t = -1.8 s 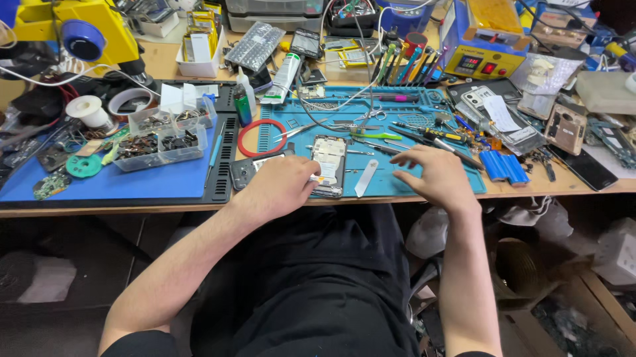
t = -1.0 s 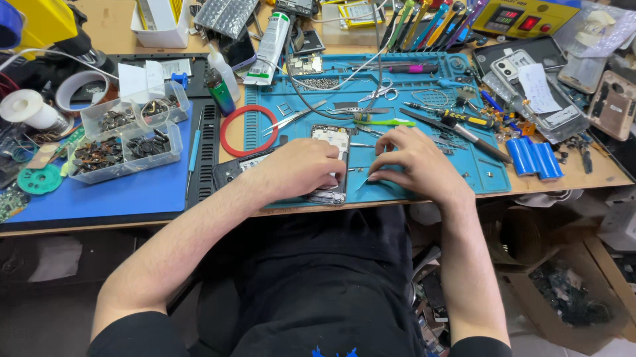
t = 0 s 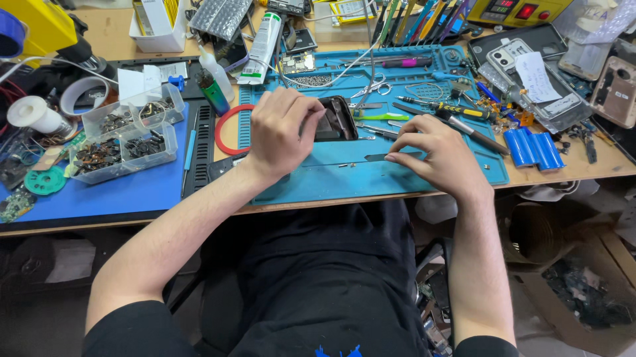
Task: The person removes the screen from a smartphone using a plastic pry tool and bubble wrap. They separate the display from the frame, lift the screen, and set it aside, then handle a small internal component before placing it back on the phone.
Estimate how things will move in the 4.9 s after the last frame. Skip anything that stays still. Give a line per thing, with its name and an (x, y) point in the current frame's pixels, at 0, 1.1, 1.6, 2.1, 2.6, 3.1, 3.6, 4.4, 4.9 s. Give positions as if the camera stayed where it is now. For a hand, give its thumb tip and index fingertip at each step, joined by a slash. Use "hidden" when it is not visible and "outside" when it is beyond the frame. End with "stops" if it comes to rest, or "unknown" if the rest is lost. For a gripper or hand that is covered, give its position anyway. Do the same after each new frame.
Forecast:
white smartphone with cracked screen: (323, 120) (318, 174) (337, 165) (332, 169) stops
flat silver pry tool: (380, 157) (390, 143) (400, 140) (365, 177) (359, 175) hidden hidden hidden hidden
left hand: (325, 107)/(320, 110) (320, 203)/(320, 140) (351, 189)/(336, 126) (330, 196)/(325, 165) (325, 201)/(318, 173) stops
right hand: (388, 155)/(397, 156) (404, 149)/(403, 143) (414, 145)/(412, 138) (364, 173)/(366, 178) (357, 170)/(364, 174) (359, 171)/(368, 175) (355, 168)/(364, 179) stops

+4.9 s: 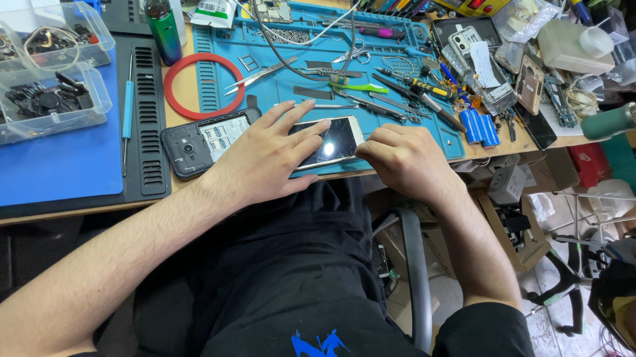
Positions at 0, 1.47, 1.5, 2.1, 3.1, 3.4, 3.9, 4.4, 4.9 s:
left hand: (314, 177)/(312, 144) (314, 175)/(313, 145) (314, 174)/(313, 145) (314, 175)/(315, 145) (312, 176)/(327, 134) (312, 176)/(326, 133) (312, 176)/(326, 136) (311, 179)/(316, 143) (311, 178)/(313, 137)
right hand: (359, 148)/(364, 156) (362, 139)/(371, 156) (362, 139)/(370, 156) (360, 156)/(357, 160) (365, 161)/(358, 160) (361, 162)/(355, 155) (359, 169)/(353, 160) (363, 165)/(353, 161) (354, 154)/(364, 167)

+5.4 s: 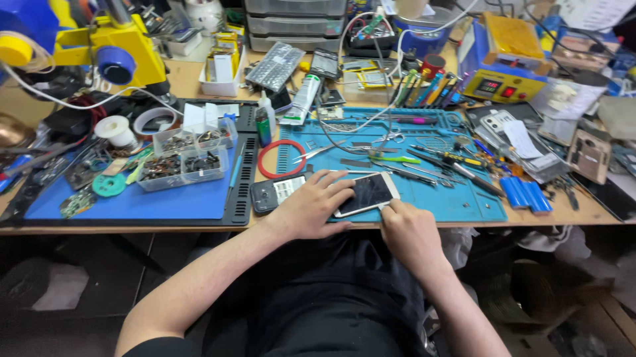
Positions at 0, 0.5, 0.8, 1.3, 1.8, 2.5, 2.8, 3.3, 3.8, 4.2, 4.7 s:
flat silver pry tool: (384, 207) hidden hidden hidden (408, 220) stops
piece of bubble wrap: (566, 99) (566, 99) (566, 99) (566, 99) (566, 99) (566, 99) (566, 99) (566, 99) (568, 98) outside (373, 164)
left hand: (351, 227)/(351, 195) (347, 222)/(350, 191) (350, 223)/(353, 193) (350, 224)/(353, 195) (353, 224)/(354, 195) (353, 224)/(355, 195) (352, 223)/(354, 195) (352, 225)/(354, 196) (354, 228)/(361, 190) (359, 226)/(365, 190) (357, 204)/(348, 165)
right hand: (389, 219)/(390, 225) (386, 215)/(385, 219) (390, 218)/(388, 219) (388, 219)/(394, 221) (508, 152)/(524, 145) (528, 175)/(551, 151) (531, 168)/(552, 148) (551, 165)/(572, 144) (564, 113)/(602, 86) (628, 81)/outside (377, 171)/(381, 154)

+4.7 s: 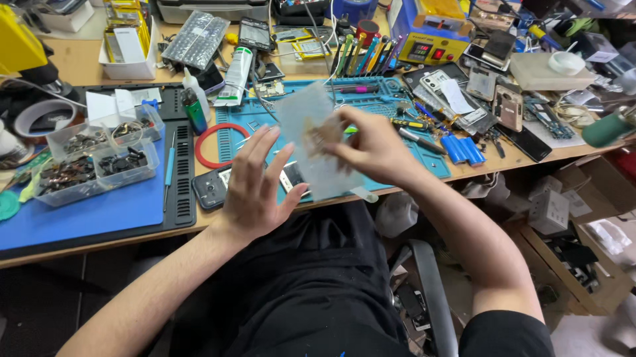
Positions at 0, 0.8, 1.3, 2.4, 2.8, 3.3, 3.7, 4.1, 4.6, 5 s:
white smartphone with cracked screen: (300, 178) (321, 168) (315, 163) (309, 184) (312, 184) (314, 182) (311, 183) stops
flat silver pry tool: (365, 194) (345, 185) (341, 164) (334, 194) (338, 192) (339, 188) hidden hidden hidden hidden
piece of bubble wrap: (318, 141) (309, 183) (303, 160) (295, 176) stops
left hand: (308, 185)/(292, 146) (303, 202)/(312, 165) (306, 179)/(312, 160) (303, 198)/(313, 179) stops
right hand: (323, 148)/(325, 129) (352, 200)/(349, 195) (353, 157)/(355, 168) (347, 195)/(351, 199) (345, 200)/(344, 195) (345, 195)/(344, 189) (360, 174)/(361, 182) (348, 173)/(358, 182) (347, 176)/(359, 183) (352, 184)/(359, 193)

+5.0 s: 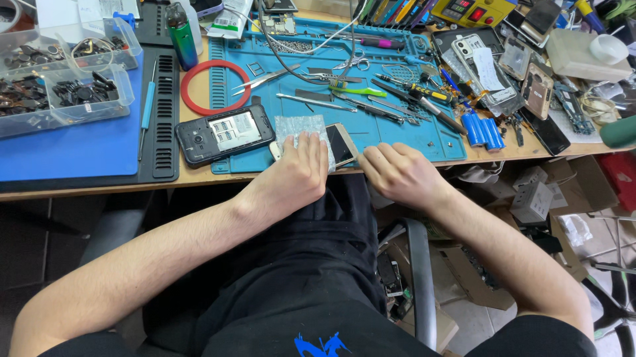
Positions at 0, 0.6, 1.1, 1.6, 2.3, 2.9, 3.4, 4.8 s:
flat silver pry tool: hidden (360, 159) (364, 151) (355, 160) (354, 159) (352, 155) (353, 157) (345, 156)
left hand: (309, 165)/(321, 144) (314, 168)/(326, 147) (313, 170)/(323, 148) (311, 174)/(322, 156) (315, 174)/(324, 156) (315, 171)/(314, 161) (324, 182)/(319, 161) (314, 174)/(321, 150)
right hand: (370, 157)/(374, 168) (364, 165)/(363, 158) (373, 158)/(367, 152) (365, 169)/(364, 166) (364, 163)/(361, 162) (361, 161)/(361, 160) (360, 164)/(356, 158) (358, 166)/(348, 158)

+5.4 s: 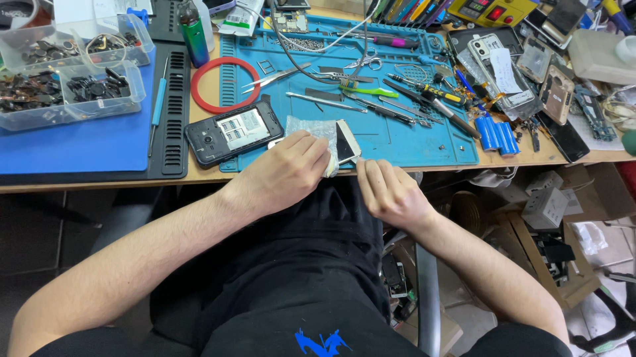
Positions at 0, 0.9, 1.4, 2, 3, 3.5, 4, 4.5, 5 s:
flat silver pry tool: (357, 160) (356, 157) (357, 153) (360, 151) (376, 158) (371, 159) (365, 157) (366, 154) (369, 153)
left hand: (318, 166)/(319, 156) (323, 163)/(319, 162) (323, 162)/(319, 161) (325, 166)/(319, 161) (329, 173)/(321, 160) (330, 170)/(318, 168) stops
right hand: (364, 173)/(365, 165) (356, 165)/(360, 163) (366, 161)/(365, 155) (376, 154)/(367, 153) (370, 157)/(374, 150) (360, 155)/(370, 151) (357, 154)/(369, 153) (357, 151)/(370, 149) (358, 150)/(369, 145)

